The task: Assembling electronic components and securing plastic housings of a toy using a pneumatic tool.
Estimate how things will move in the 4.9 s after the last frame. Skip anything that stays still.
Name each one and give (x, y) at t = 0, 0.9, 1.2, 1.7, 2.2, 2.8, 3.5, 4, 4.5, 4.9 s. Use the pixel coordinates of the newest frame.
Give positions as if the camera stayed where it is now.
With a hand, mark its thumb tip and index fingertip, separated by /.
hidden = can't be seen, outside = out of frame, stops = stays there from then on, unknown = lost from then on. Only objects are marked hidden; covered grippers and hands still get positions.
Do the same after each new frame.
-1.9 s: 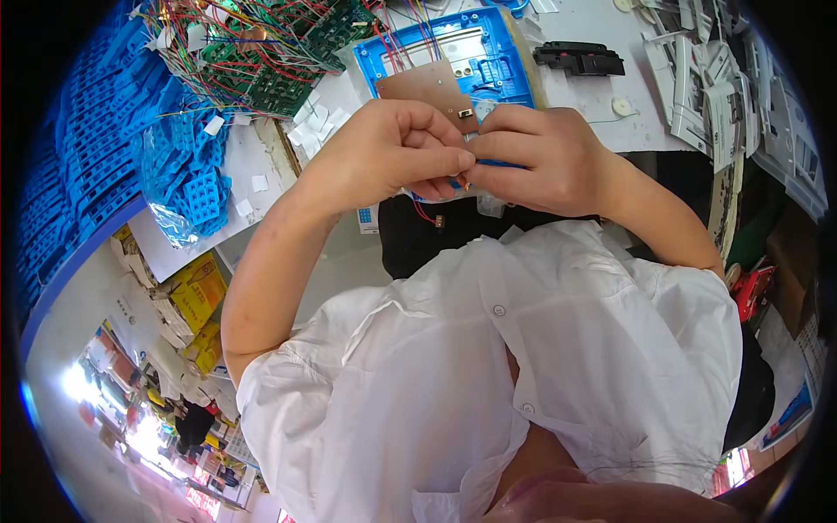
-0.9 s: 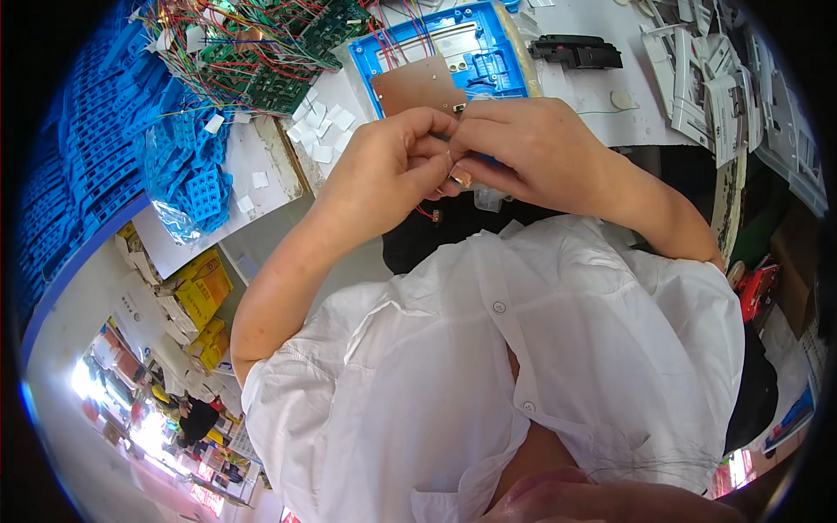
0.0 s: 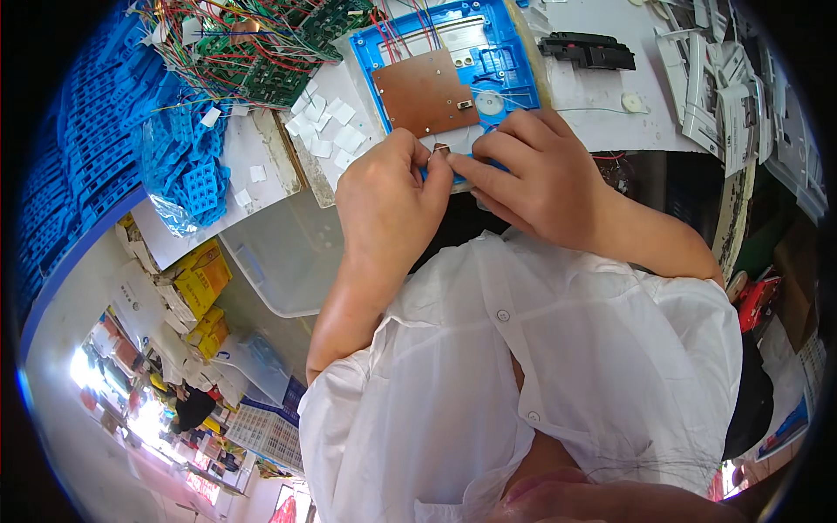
red wire with small switch: hidden hidden (431, 214) (377, 185) (352, 154) (352, 153) (416, 152) (513, 162) (509, 166) (512, 170)
left hand: (439, 159)/(418, 172) (437, 157)/(415, 174) (410, 162)/(401, 183) (383, 189)/(396, 207) (361, 155)/(373, 169) (356, 157)/(368, 168) (429, 152)/(423, 153) (493, 171)/(492, 163) stops
right hand: (484, 189)/(462, 166) (479, 189)/(458, 160) (482, 196)/(467, 171) (473, 188)/(447, 145) (484, 178)/(430, 144) (479, 203)/(450, 159) (494, 172)/(470, 138) (529, 170)/(528, 156) (524, 179)/(513, 160) (527, 177)/(528, 163)

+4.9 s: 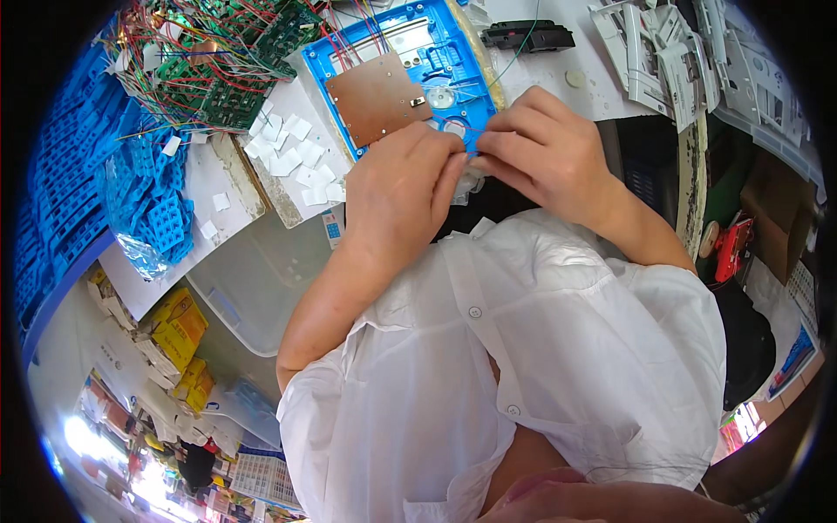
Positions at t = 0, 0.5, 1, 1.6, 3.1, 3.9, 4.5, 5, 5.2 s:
blue plastic toy housing: (403, 89) (406, 92) (407, 94) (405, 90) (424, 109) stops
red wire with small switch: (471, 157) (478, 158) (483, 155) (497, 148) stops
multicolored wires with small connector: (353, 37) (353, 37) (353, 37) (353, 37) (328, 42) (389, 51) (401, 60) (410, 64) (412, 62)
left hand: (457, 162)/(454, 153) (452, 171)/(458, 153) (451, 176)/(466, 156) (455, 184)/(489, 153) (388, 97)/(365, 80) (373, 55)/(371, 44) (393, 65)/(393, 54) (398, 68)/(403, 58) (398, 67)/(402, 57)
right hand: (486, 163)/(486, 149) (490, 165)/(498, 152) (491, 163)/(491, 143) (508, 147)/(509, 135) (339, 24)/(319, 18) (445, 64)/(449, 59) (434, 70)/(415, 59) (440, 74)/(429, 62) (435, 66)/(424, 53)

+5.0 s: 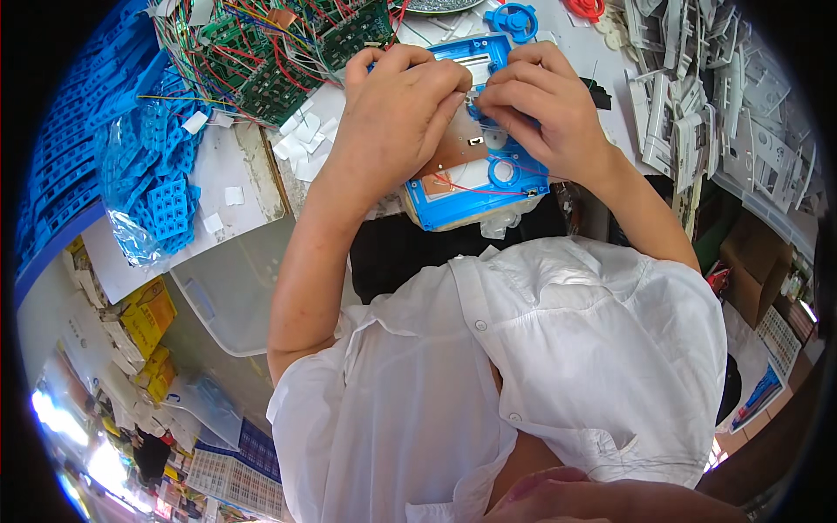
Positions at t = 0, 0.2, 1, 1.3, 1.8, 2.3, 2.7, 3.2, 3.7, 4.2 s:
multicolored wires with small connector: (471, 97) (473, 95) (468, 72) hidden hidden hidden hidden (459, 94) stops
left hand: (457, 97)/(463, 88) (458, 96)/(463, 87) (454, 82)/(453, 72) (461, 97)/(456, 83) (461, 102)/(458, 98) (461, 80)/(449, 80) (457, 87)/(446, 87) (447, 88)/(442, 79) (445, 78)/(443, 70) (440, 107)/(448, 92)
right hand: (492, 112)/(488, 99) (488, 102)/(484, 88) (515, 126)/(481, 96) (553, 109)/(527, 75) (594, 126)/(586, 92) (578, 131)/(563, 104) (500, 140)/(484, 112) (487, 139)/(478, 109) (488, 138)/(475, 108) (496, 134)/(474, 101)

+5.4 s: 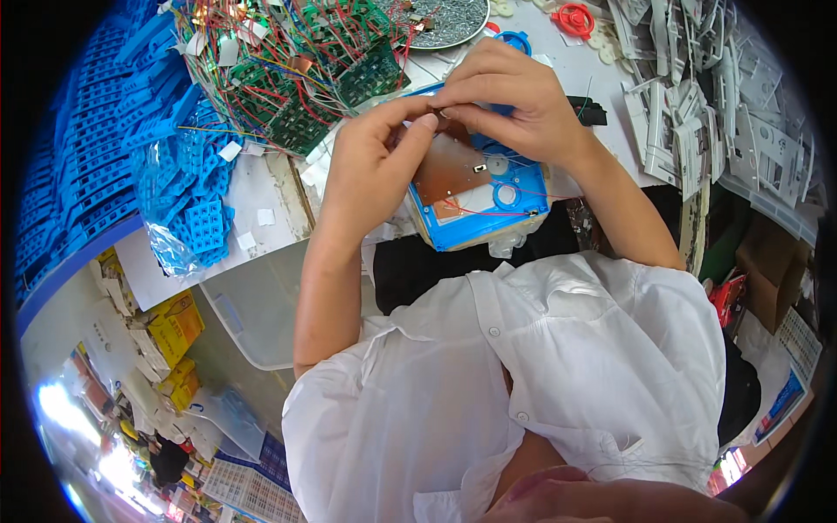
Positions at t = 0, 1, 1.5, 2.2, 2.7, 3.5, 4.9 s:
multicolored wires with small connector: (435, 111) (438, 131) (458, 145) (456, 147) (402, 134) (455, 146) (459, 143)
long black plastic part: hidden hidden hidden outside (505, 168) (458, 156) (450, 162)
left hand: (426, 119)/(430, 110) (431, 136)/(429, 126) (439, 153)/(440, 144) (442, 159)/(446, 148) (393, 144)/(399, 130) (428, 148)/(426, 141) (428, 161)/(434, 154)
right hand: (452, 112)/(437, 100) (486, 144)/(451, 101) outside unknown

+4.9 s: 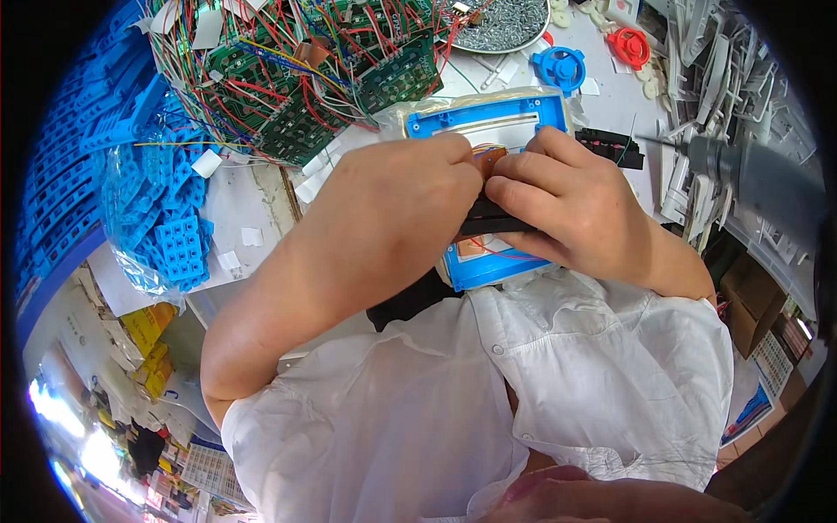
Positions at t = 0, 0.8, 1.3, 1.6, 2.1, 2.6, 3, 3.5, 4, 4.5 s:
multicolored wires with small connector: (484, 163) (488, 177) (482, 180) (483, 176) (473, 174) (473, 174) (473, 174) (473, 174) (483, 176) hidden
gray pneumatic screwdriver: (761, 180) (761, 180) (761, 180) (761, 180) (761, 180) (749, 253) (715, 341) (700, 340) (687, 297) (658, 318)
left hand: (459, 197)/(467, 187) (466, 181)/(453, 176) (481, 179)/(453, 176) (486, 178)/(450, 175) outside (541, 82)/(509, 85) (503, 258)/(518, 251) (497, 256)/(500, 234) (484, 236)/(474, 198) (485, 231)/(473, 197)
right hand: (514, 231)/(502, 194) (519, 238)/(496, 188) (511, 239)/(496, 189) (507, 240)/(497, 184) (613, 219)/(643, 164) unknown

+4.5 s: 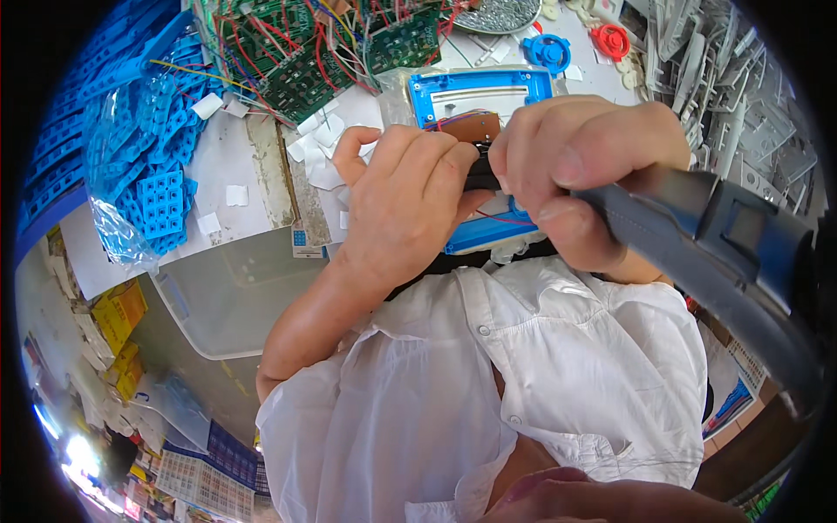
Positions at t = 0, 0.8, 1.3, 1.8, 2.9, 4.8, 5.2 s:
long black plastic part: (481, 170) (496, 154) (498, 116) (478, 91) (485, 91) stops
gray pneumatic screwdriver: (667, 225) (770, 134) hidden hidden (736, 51) (762, 255) (755, 317)
left hand: (477, 197)/(469, 158) (480, 182)/(463, 142) (425, 110)/(413, 73) (451, 158)/(443, 91) (505, 9)/(495, 3) (588, 217)/(583, 209) (561, 253)/(567, 251)

